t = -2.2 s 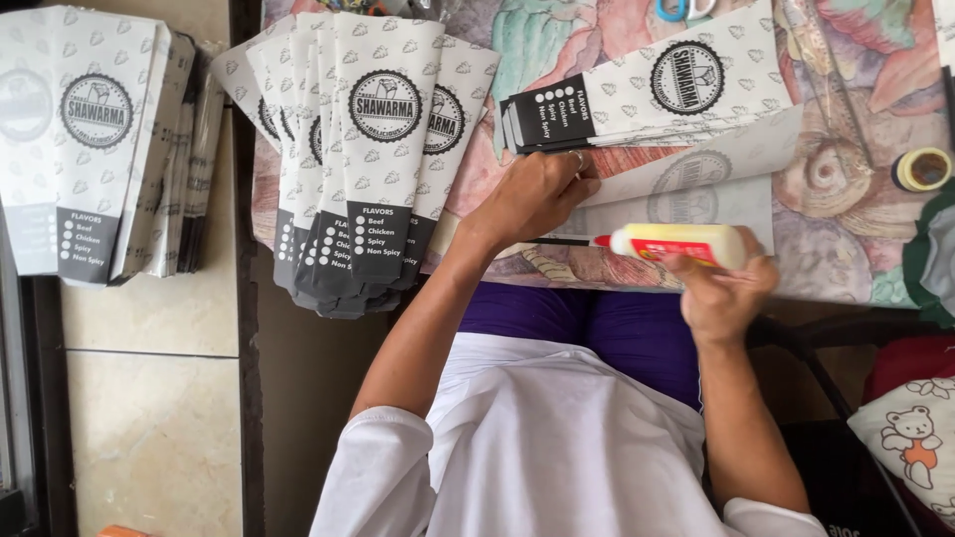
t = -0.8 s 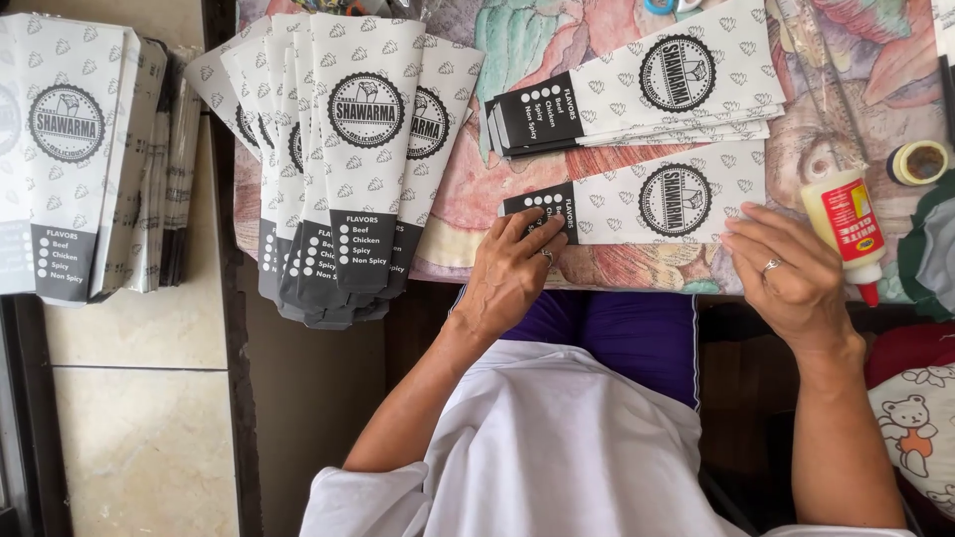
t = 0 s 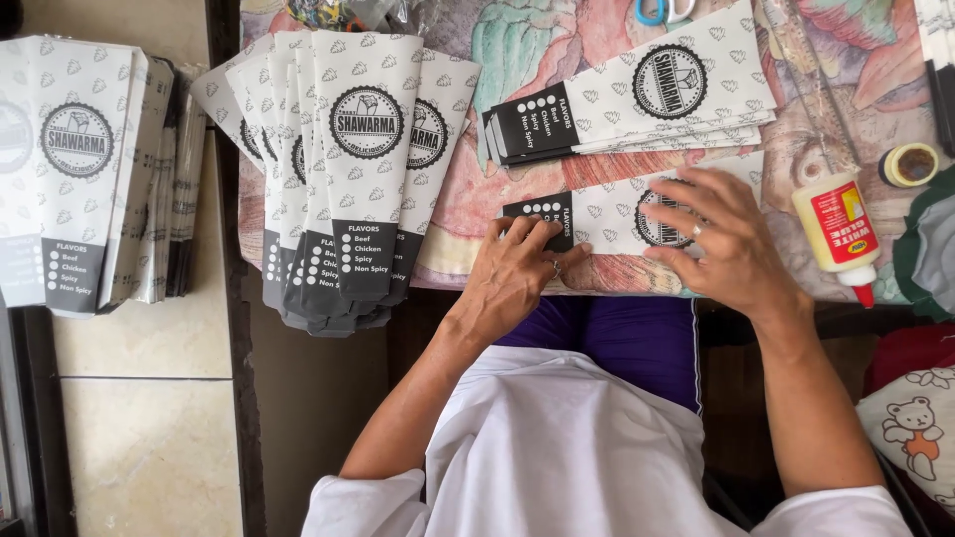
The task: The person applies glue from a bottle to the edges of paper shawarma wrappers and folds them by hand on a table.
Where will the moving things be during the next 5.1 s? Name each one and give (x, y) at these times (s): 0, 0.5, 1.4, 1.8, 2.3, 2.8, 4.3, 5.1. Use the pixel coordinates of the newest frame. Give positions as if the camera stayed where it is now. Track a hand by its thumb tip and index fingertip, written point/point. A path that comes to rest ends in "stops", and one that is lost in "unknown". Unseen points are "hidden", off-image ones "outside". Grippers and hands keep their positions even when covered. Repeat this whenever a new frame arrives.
white glue bottle with red nozzle: (839, 230) (839, 230) (839, 230) (839, 230) (839, 230) (907, 239) (855, 264) (619, 254)
printed paper shawarma wrapper: (630, 215) (641, 214) (639, 216) (575, 237) (354, 177) stops
printed paper shawarma wrapper: (631, 94) (631, 94) (631, 94) (627, 96) (631, 215) (630, 213) (639, 216) (630, 199)
left hand: (552, 256)/(589, 245) (653, 228)/(638, 173) (625, 315)/(644, 234) (510, 265)/(512, 272) (470, 188)/(469, 164) (570, 248)/(587, 240) (571, 214)/(562, 226) (564, 206)/(560, 205)
right hand: (644, 252)/(646, 207) (665, 264)/(683, 168) (759, 252)/(746, 170) (691, 134)/(685, 90) (678, 250)/(693, 218) (886, 247)/(938, 244) (837, 259)/(894, 261) (609, 266)/(644, 250)

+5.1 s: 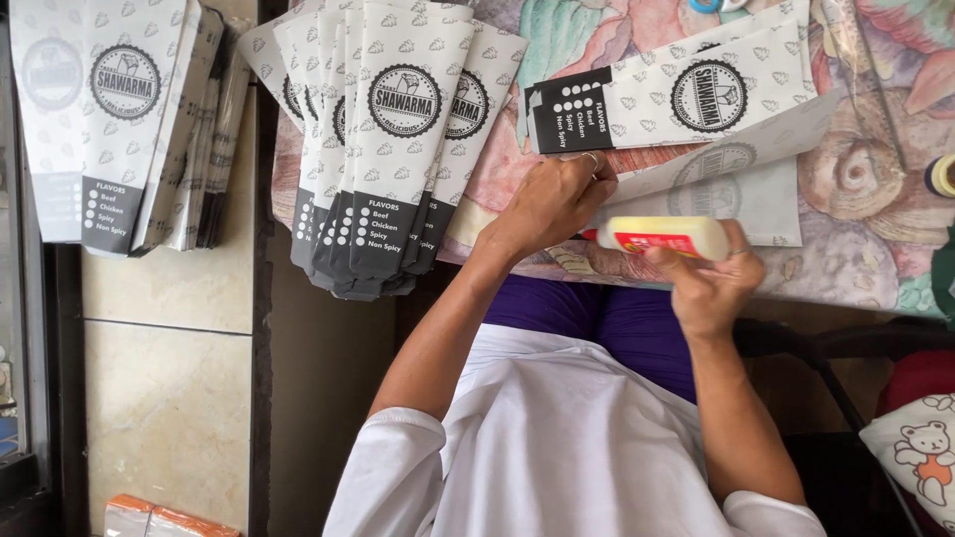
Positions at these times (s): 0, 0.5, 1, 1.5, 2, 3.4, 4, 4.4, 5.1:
white glue bottle with red nozzle: (660, 237) (866, 212) (902, 219) stops
printed paper shawarma wrapper: (671, 186) (667, 201) (667, 203) (671, 204) (670, 206) (668, 204) (659, 205) (641, 225) (640, 227)
left hand: (607, 186)/(602, 185) (614, 227)/(611, 204) (577, 241)/(587, 232) (578, 237)/(588, 234) (584, 253)/(616, 235) (599, 226)/(606, 215) (620, 226)/(628, 177) (599, 244)/(603, 197) (614, 264)/(619, 217)
right hand: (645, 252)/(683, 238) (879, 216)/(921, 187) (776, 238)/(776, 245) (770, 232)/(768, 236) (773, 234)/(766, 240) (748, 242)/(742, 143) (684, 241)/(702, 167) (713, 243)/(751, 158) (721, 334)/(783, 264)

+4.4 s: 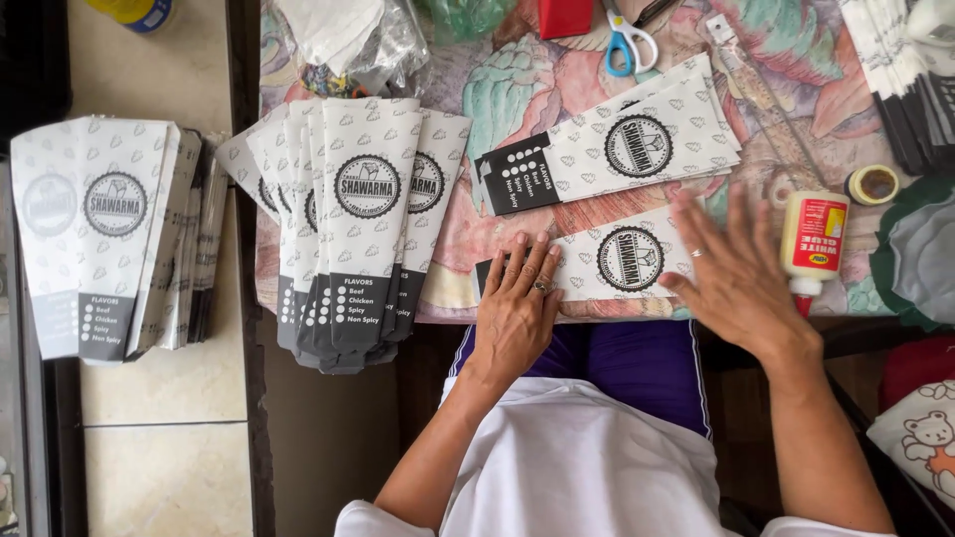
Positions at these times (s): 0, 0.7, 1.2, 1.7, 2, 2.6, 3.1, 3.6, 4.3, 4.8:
white glue bottle with red nozzle: (812, 243) (812, 243) (812, 243) (812, 243) (814, 247) (835, 290) (833, 283) (709, 283) (785, 244) (811, 243)
printed paper shawarma wrapper: (600, 264) (602, 267) (499, 252) (614, 246) (621, 248) (624, 252) (621, 250) stops
left hand: (561, 289)/(556, 246) (577, 307)/(574, 263) (461, 285)/(438, 244) (539, 278)/(544, 251) (574, 286)/(572, 258) (561, 255)/(554, 254) (552, 244)/(542, 245) (548, 237)/(530, 246) (557, 253)/(550, 260) (565, 283)/(565, 281)
right hand: (661, 276)/(679, 196) (687, 359)/(728, 287) (668, 195)/(651, 148) (685, 278)/(696, 250) (792, 268)/(876, 222) (809, 294)/(853, 284) (815, 283)/(853, 272) (697, 287)/(721, 279) (788, 249)/(825, 214) (722, 268)/(721, 265)

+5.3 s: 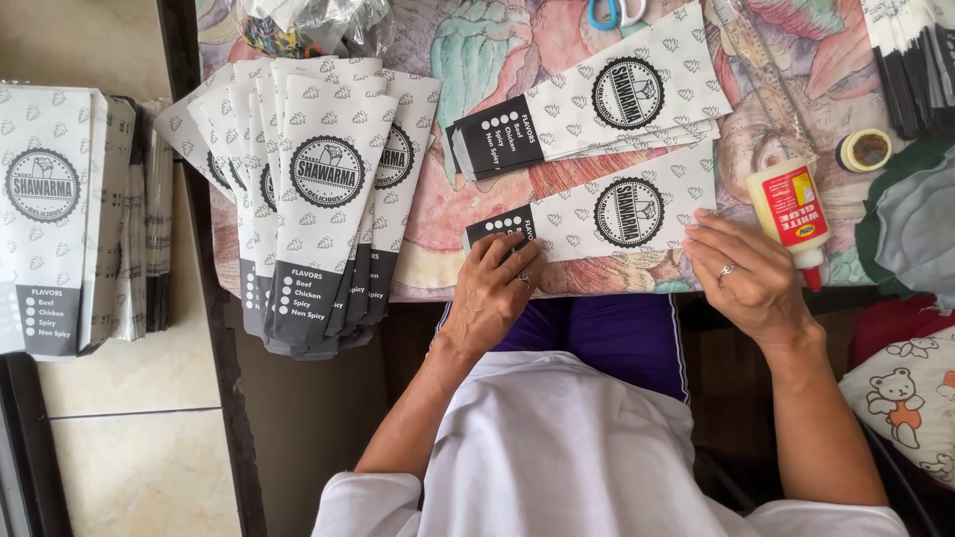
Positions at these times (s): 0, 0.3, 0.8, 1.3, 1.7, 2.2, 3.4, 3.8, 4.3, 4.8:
white glue bottle with red nozzle: (792, 212) (792, 212) (792, 212) (792, 212) (792, 212) (792, 212) (792, 212) (792, 212) (790, 205) (868, 266)
printed paper shawarma wrapper: (594, 221) (594, 221) (589, 220) (598, 217) (592, 217) (596, 233) (585, 265) (334, 178) (315, 181) (315, 181)
printed paper shawarma wrapper: (591, 109) (591, 109) (591, 109) (591, 109) (591, 109) (591, 109) (591, 109) (585, 128) (595, 219) (602, 223)
left hand: (536, 262)/(542, 256) (537, 264)/(543, 257) (545, 270)/(544, 256) (583, 219)/(592, 190) (494, 248)/(472, 217) (555, 258)/(554, 225) (529, 292)/(542, 290) (277, 225)/(239, 212) (547, 259)/(551, 234) (541, 230)/(539, 236)
right hand: (686, 238)/(686, 244) (693, 235)/(685, 242) (630, 239)/(625, 220) (640, 253)/(643, 157) (641, 252)/(643, 157) (598, 287)/(618, 190) (726, 187)/(734, 157) (623, 154)/(617, 144) (778, 230)/(832, 189) (843, 270)/(893, 256)

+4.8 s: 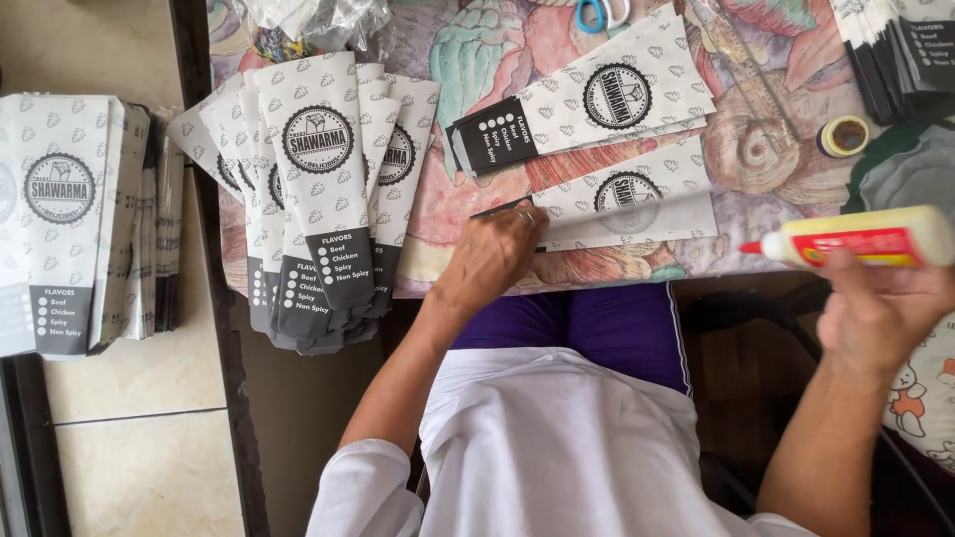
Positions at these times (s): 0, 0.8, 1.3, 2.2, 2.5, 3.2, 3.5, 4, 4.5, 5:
white glue bottle with red nozzle: (857, 242) (812, 239) (632, 239) (601, 281) (739, 267) (797, 218) (797, 218) (788, 202) (867, 232) (764, 228)
printed paper shawarma wrapper: (600, 209) (604, 209) (602, 194) (589, 206) (590, 206) (572, 253) (435, 186) (345, 181) stops
printed paper shawarma wrapper: (582, 110) (582, 110) (582, 110) (582, 110) (582, 110) (582, 110) (591, 112) (592, 211) (600, 210) (604, 207)
left hand: (541, 219)/(540, 225) (536, 207)/(525, 214) (532, 193)/(507, 204) (564, 273)/(562, 237) (560, 274)/(562, 233) (532, 285)/(549, 271) (397, 226)/(372, 194) (514, 235)/(519, 210) (540, 248)/(552, 232) (543, 217)/(530, 224)
right hand: (833, 247)/(879, 231) (789, 237)/(843, 229) (621, 244)/(655, 243) (608, 287)/(602, 230) (749, 269)/(766, 223) (659, 128)/(667, 101) (637, 123)/(631, 124) (776, 215)/(806, 172) (868, 236)/(882, 225) (748, 231)/(791, 212)

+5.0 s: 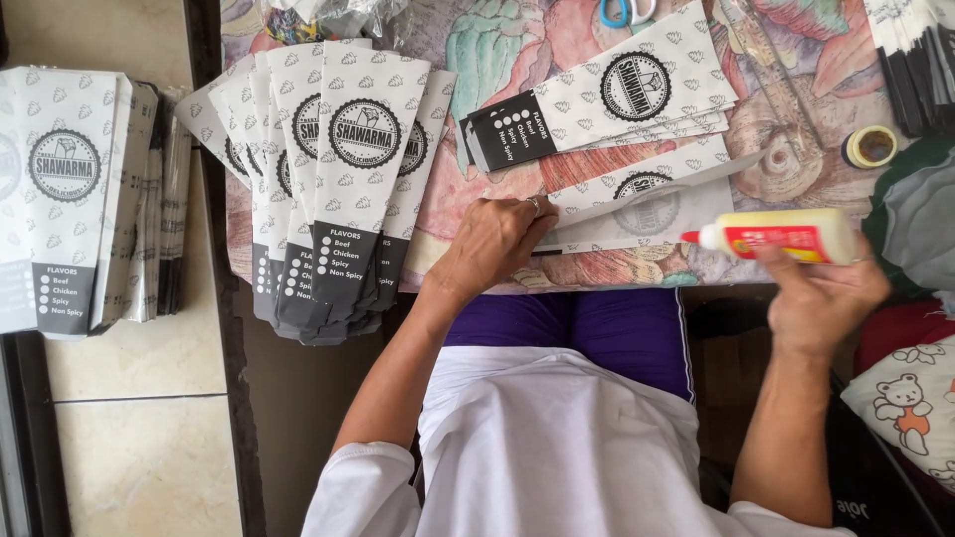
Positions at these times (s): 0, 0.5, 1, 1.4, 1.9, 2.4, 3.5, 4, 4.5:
white glue bottle with red nozzle: (779, 237) (795, 240) (579, 245) (671, 260) (730, 270) (755, 265) (809, 227) (829, 243) (772, 254)
printed paper shawarma wrapper: (616, 209) (614, 207) (619, 199) (605, 207) (607, 208) (606, 211) (337, 162) stops
printed paper shawarma wrapper: (600, 103) (600, 103) (600, 103) (600, 103) (600, 103) (600, 103) (597, 186) (603, 214) (612, 216)
left hand: (553, 216)/(540, 223) (549, 212)/(539, 219) (545, 200)/(539, 203) (555, 218)/(537, 224) (574, 237)/(571, 210) (561, 295)/(570, 237) (351, 197)/(321, 177) (569, 264)/(568, 234) (559, 226)/(554, 232)
right hand: (761, 239)/(807, 223) (777, 239)/(823, 224) (574, 260)/(596, 239) (687, 274)/(683, 224) (748, 273)/(751, 230) (772, 261)/(767, 221) (652, 203)/(640, 197) (809, 244)/(854, 214) (755, 259)/(830, 233)

